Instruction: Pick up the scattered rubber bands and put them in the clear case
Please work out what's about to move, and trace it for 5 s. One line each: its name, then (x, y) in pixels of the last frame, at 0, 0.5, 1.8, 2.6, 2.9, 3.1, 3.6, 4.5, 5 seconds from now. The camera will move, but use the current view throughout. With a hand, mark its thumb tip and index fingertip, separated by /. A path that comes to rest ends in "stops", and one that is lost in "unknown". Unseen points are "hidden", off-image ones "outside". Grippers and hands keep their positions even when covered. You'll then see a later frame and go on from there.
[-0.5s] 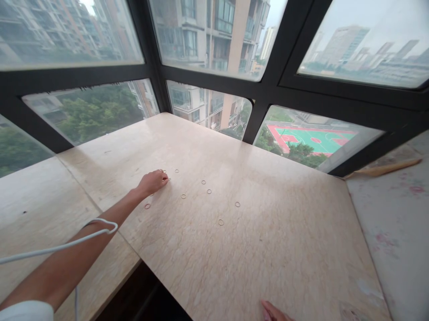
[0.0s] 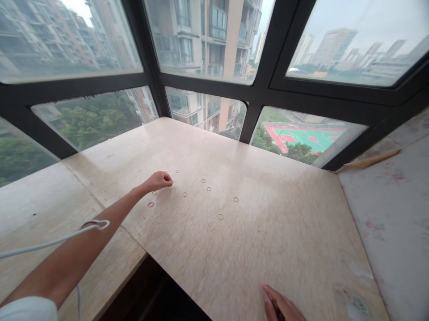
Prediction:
green rubber band: (172, 184) (197, 186) (337, 254) hidden hidden hidden hidden hidden hidden
green rubber band: (178, 170) (178, 170) (178, 170) (178, 170) (178, 170) (178, 170) (178, 170) (179, 175) (189, 186)
left hand: (171, 184)/(170, 186) (194, 189)/(194, 186) (313, 244)/(310, 246) (358, 285)/(372, 290) (272, 249)/(278, 248) (237, 244)/(244, 243) (224, 248)/(232, 247) (224, 247)/(231, 247) (224, 243)/(231, 243)

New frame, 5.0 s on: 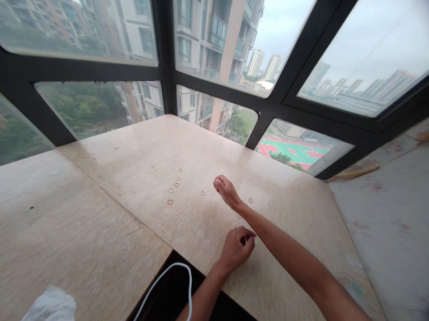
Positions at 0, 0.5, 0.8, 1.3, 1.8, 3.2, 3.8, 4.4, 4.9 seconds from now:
green rubber band: (214, 185) (260, 210) (298, 238) (362, 283) (381, 291) hidden hidden hidden hidden
dark rubber band: (225, 187) (225, 187) (225, 187) (225, 187) (225, 187) (225, 187) (226, 190) (244, 192) (344, 261)
left hand: (250, 238)/(257, 238) (252, 231)/(256, 232) (254, 231)/(254, 231) (254, 232)/(249, 228) (254, 233)/(247, 227) (223, 190)/(223, 186) (228, 190)/(225, 193) (247, 196)/(244, 201) (347, 259)/(332, 258)
right hand: (216, 180)/(214, 185) (267, 212)/(262, 212) (305, 238)/(297, 240) (370, 289)/(355, 286) (390, 296)/(375, 285) (311, 294)/(299, 282) (312, 293)/(299, 281) (316, 293)/(302, 282) (318, 293)/(305, 282)

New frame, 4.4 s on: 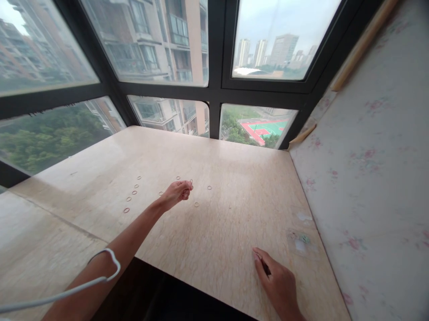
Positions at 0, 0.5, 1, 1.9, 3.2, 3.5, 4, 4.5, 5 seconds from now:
dark rubber band: (191, 183) (263, 222) (300, 236) hidden hidden hidden hidden hidden hidden
dark rubber band: (209, 187) (209, 187) (209, 187) (209, 187) (209, 188) (214, 191) (229, 192) (296, 224) (296, 237)
left hand: (192, 186)/(191, 192) (260, 219)/(252, 221) (297, 238)/(297, 241) (263, 231)/(265, 231) (207, 231)/(202, 237) (206, 229)/(201, 236) stops
right hand: (257, 256)/(252, 250) (259, 256)/(252, 250) (261, 259)/(258, 265) (263, 255)/(255, 250) (210, 193)/(211, 188) (212, 194)/(213, 190) (228, 192)/(230, 195) (293, 224)/(293, 226) (301, 243)/(296, 246)

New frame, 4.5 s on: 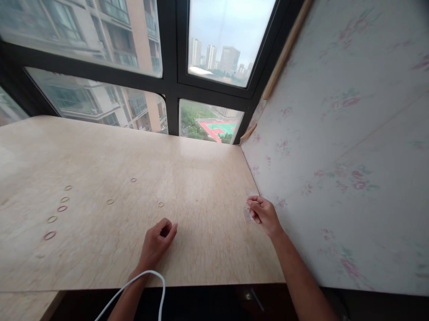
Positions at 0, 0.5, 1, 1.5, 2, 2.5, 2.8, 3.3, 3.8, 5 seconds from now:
dark rubber band: (249, 200) (249, 211) hidden hidden hidden hidden hidden hidden hidden hidden
dark rubber band: (133, 180) (133, 180) (133, 180) (133, 180) (132, 181) (139, 174) (151, 188) (199, 200) (251, 213) hidden
left hand: (177, 225)/(169, 235) (177, 224)/(169, 235) (169, 219)/(160, 229) (128, 185)/(125, 180) (131, 182)/(130, 184) (141, 175)/(138, 180) (153, 188)/(152, 192) (201, 202)/(198, 203) (249, 217)/(250, 219) (188, 227)/(191, 228)
right hand: (247, 200)/(247, 202) (253, 215)/(250, 218) (236, 239)/(231, 237) (235, 242)/(230, 237) (235, 239)/(230, 236) (235, 237)/(230, 234) (234, 236)/(230, 234) (235, 235)/(230, 233) (238, 237)/(234, 242) (236, 236)/(232, 234)

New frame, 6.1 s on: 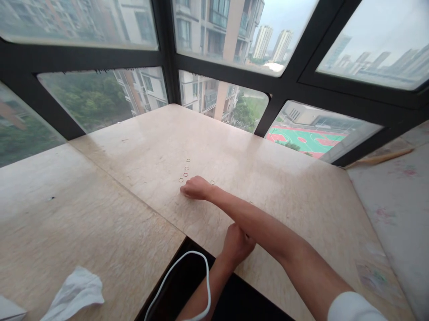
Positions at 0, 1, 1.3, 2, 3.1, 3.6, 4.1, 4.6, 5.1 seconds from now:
red rubber band: (182, 190) (290, 222) (330, 247) (415, 289) hidden hidden hidden hidden hidden
red rubber band: (185, 174) (185, 174) (185, 174) (185, 174) (185, 174) (190, 175) (207, 175) (288, 213) (396, 272)
left hand: (254, 232)/(255, 236) (260, 228)/(259, 233) (264, 230)/(259, 233) (267, 231)/(259, 230) (186, 177)/(184, 170) (190, 176)/(190, 178) (212, 177)/(209, 174) (294, 217)/(288, 211) (393, 269)/(395, 271)
right hand: (185, 191)/(187, 195) (295, 221)/(284, 217) (336, 249)/(326, 242) (420, 292)/(404, 284) (344, 297)/(334, 286) unknown

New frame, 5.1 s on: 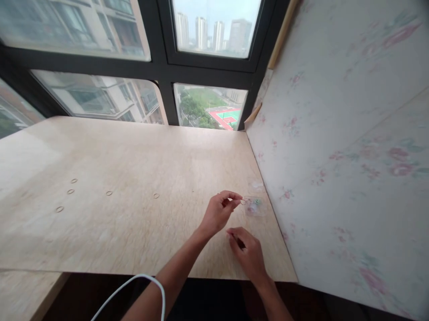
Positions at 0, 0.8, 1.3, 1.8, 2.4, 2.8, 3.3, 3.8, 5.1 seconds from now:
yellow rubber band: (156, 195) (156, 195) (156, 195) (156, 195) (165, 195) (174, 194) (193, 194) (261, 208) hidden
left hand: (239, 201)/(241, 201) (239, 206)/(246, 205) (167, 214)/(170, 218) (144, 220)/(144, 225) (141, 216)/(143, 222) (141, 214)/(144, 220) (141, 214)/(144, 218) (145, 214)/(147, 217) (140, 208)/(144, 207)
right hand: (232, 235)/(226, 234) (234, 235)/(227, 234) (228, 236)/(226, 234) (163, 206)/(161, 202) (162, 196)/(166, 197) (174, 197)/(174, 198) (189, 197)/(194, 200) (257, 210)/(257, 212) (233, 231)/(230, 229)

